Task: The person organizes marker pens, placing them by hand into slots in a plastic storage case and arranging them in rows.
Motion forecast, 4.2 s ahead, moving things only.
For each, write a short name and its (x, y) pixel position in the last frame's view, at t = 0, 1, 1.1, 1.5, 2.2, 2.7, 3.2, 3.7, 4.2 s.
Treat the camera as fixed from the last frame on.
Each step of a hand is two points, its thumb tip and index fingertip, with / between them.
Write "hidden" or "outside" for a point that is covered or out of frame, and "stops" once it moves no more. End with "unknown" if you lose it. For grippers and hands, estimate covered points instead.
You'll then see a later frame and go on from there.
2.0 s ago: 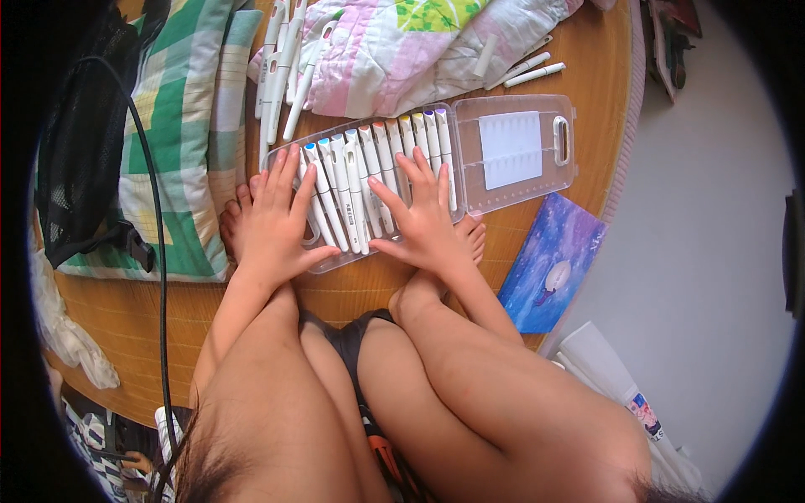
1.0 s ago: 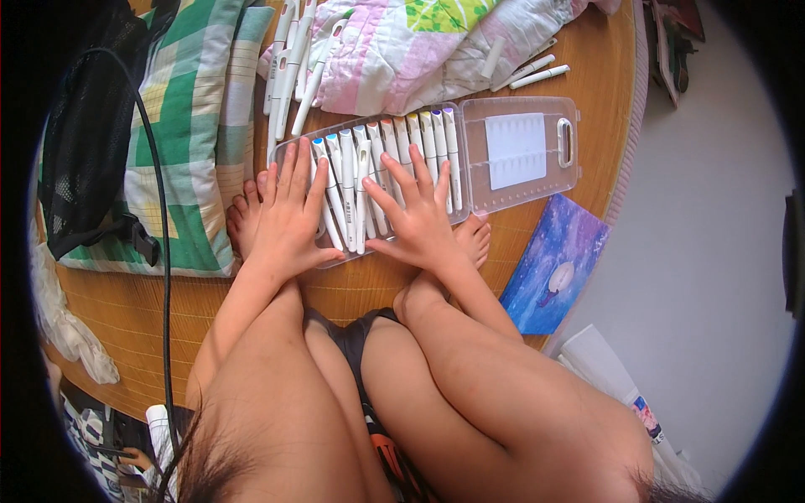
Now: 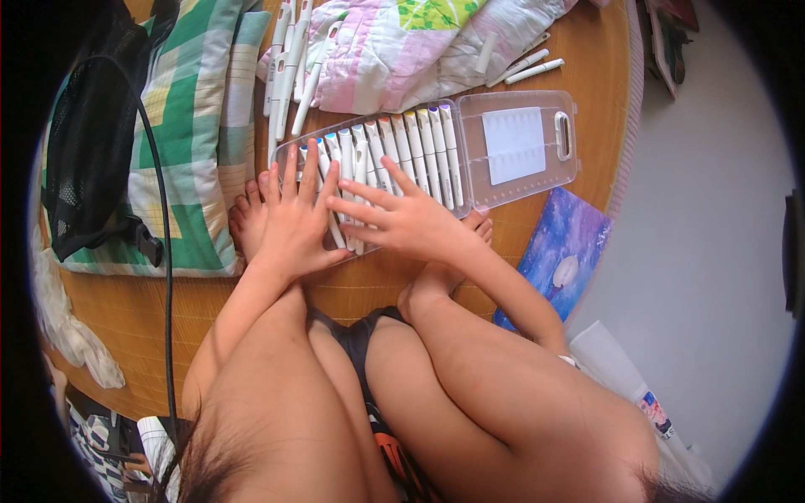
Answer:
white marker pen: (361, 189) (371, 183) (366, 181) (364, 186) (401, 150) (462, 129) (537, 58) stops
white marker pen: hidden (405, 161) (405, 161) (405, 161) (433, 145) (473, 123) (551, 50) stops
left hand: (345, 245)/(333, 159) (353, 241)/(350, 164) (350, 243)/(342, 161) unknown
right hand: (370, 232)/(344, 229) (378, 259)/(373, 247) (378, 255)/(371, 243) (376, 250)/(373, 240) (408, 190)/(406, 169) (451, 167)/(454, 143) (411, 139)/(413, 115) (324, 181)/(309, 156) (323, 179)/(307, 155)

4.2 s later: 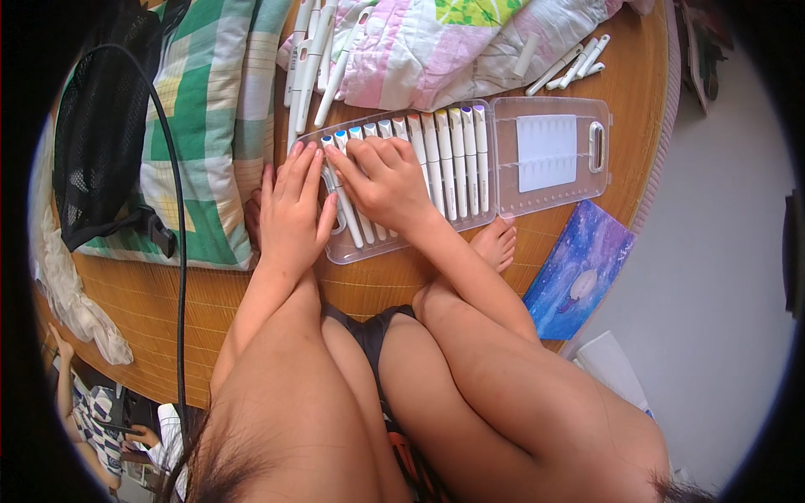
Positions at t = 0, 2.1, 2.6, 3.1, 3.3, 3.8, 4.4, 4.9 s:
left hand: (326, 196)/(320, 151) (353, 244)/(351, 156) stops
right hand: (345, 173)/(329, 148) (360, 163)/(362, 138) (382, 159)/(379, 132) (386, 160)/(384, 134) (392, 155)/(393, 130) (411, 158)/(411, 131) (405, 157)/(409, 129) (423, 129)/(444, 121)

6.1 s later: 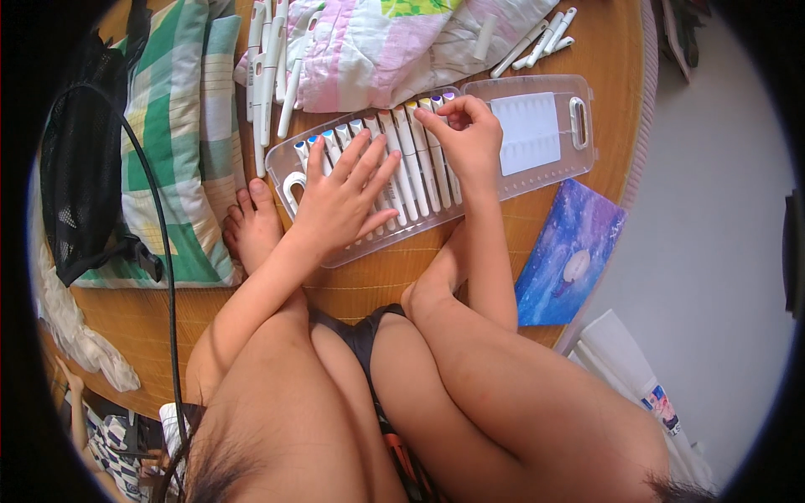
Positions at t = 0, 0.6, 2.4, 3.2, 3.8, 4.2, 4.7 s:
right hand: (415, 112)/(439, 116) (425, 112)/(444, 115) (451, 100)/(459, 102) (439, 197)/(459, 147) (476, 219)/(494, 188) (435, 238)/(445, 215) (443, 226)/(449, 208)

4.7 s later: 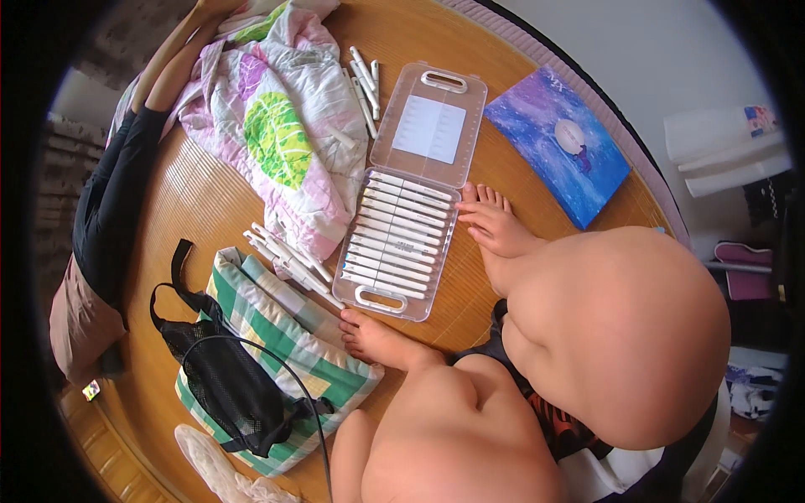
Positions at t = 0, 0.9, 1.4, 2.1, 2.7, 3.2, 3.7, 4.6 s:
right hand: (472, 232)/(460, 219) (473, 229)/(461, 216) (471, 232)/(459, 219) (472, 232)/(459, 219) (473, 233)/(461, 214) (473, 234)/(460, 218) (471, 227)/(462, 214) (442, 242)/(450, 237)

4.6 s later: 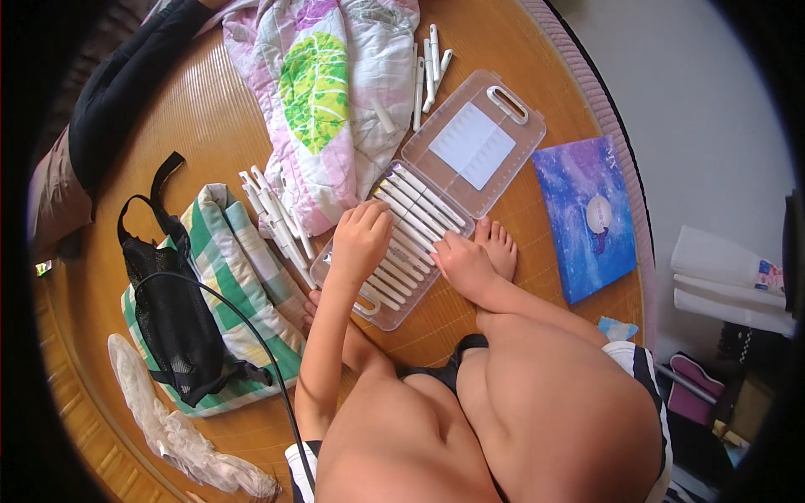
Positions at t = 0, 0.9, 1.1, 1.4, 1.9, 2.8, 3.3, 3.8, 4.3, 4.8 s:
left hand: (388, 221)/(388, 218) (389, 223)/(390, 216) (386, 222)/(386, 217) (389, 220)/(390, 213) (385, 223)/(386, 216) (362, 239)/(357, 236) (377, 253)/(378, 234) (374, 254)/(376, 234) (357, 231)/(350, 216) (341, 293)/(334, 282)
right hand: (434, 256)/(444, 255) (420, 280)/(428, 240) (419, 278)/(424, 240) (419, 276)/(428, 245) (419, 276)/(423, 249) (422, 268)/(426, 260) (421, 265)/(428, 262) (422, 267)/(427, 259) (434, 272)/(430, 258) (427, 279)/(432, 268)

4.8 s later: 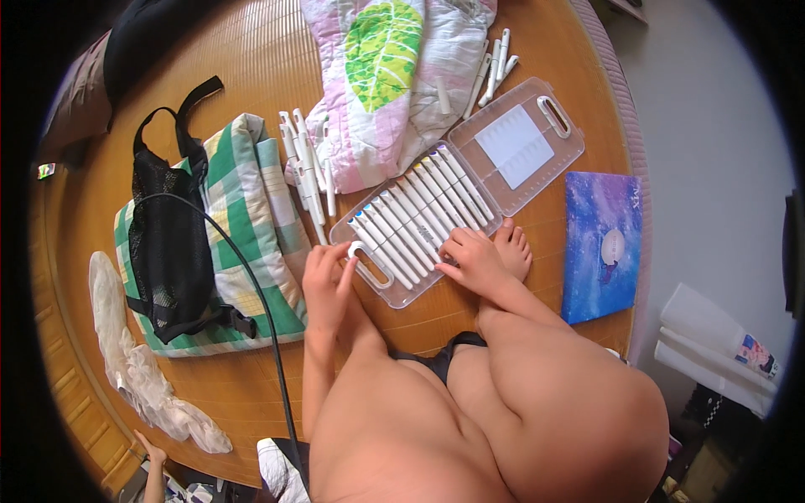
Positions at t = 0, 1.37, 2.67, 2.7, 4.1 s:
white marker pen: (313, 209) (312, 209) (362, 244) (362, 242) (388, 227)
left hand: (352, 260)/(348, 247) (370, 247)/(345, 219) (326, 226)/(318, 203) (326, 225)/(317, 201) (370, 177)/(365, 173)
right hand: (439, 267)/(446, 257) (436, 269)/(438, 258) (418, 260)/(409, 249) (412, 263)/(401, 253) (413, 263)/(388, 257)

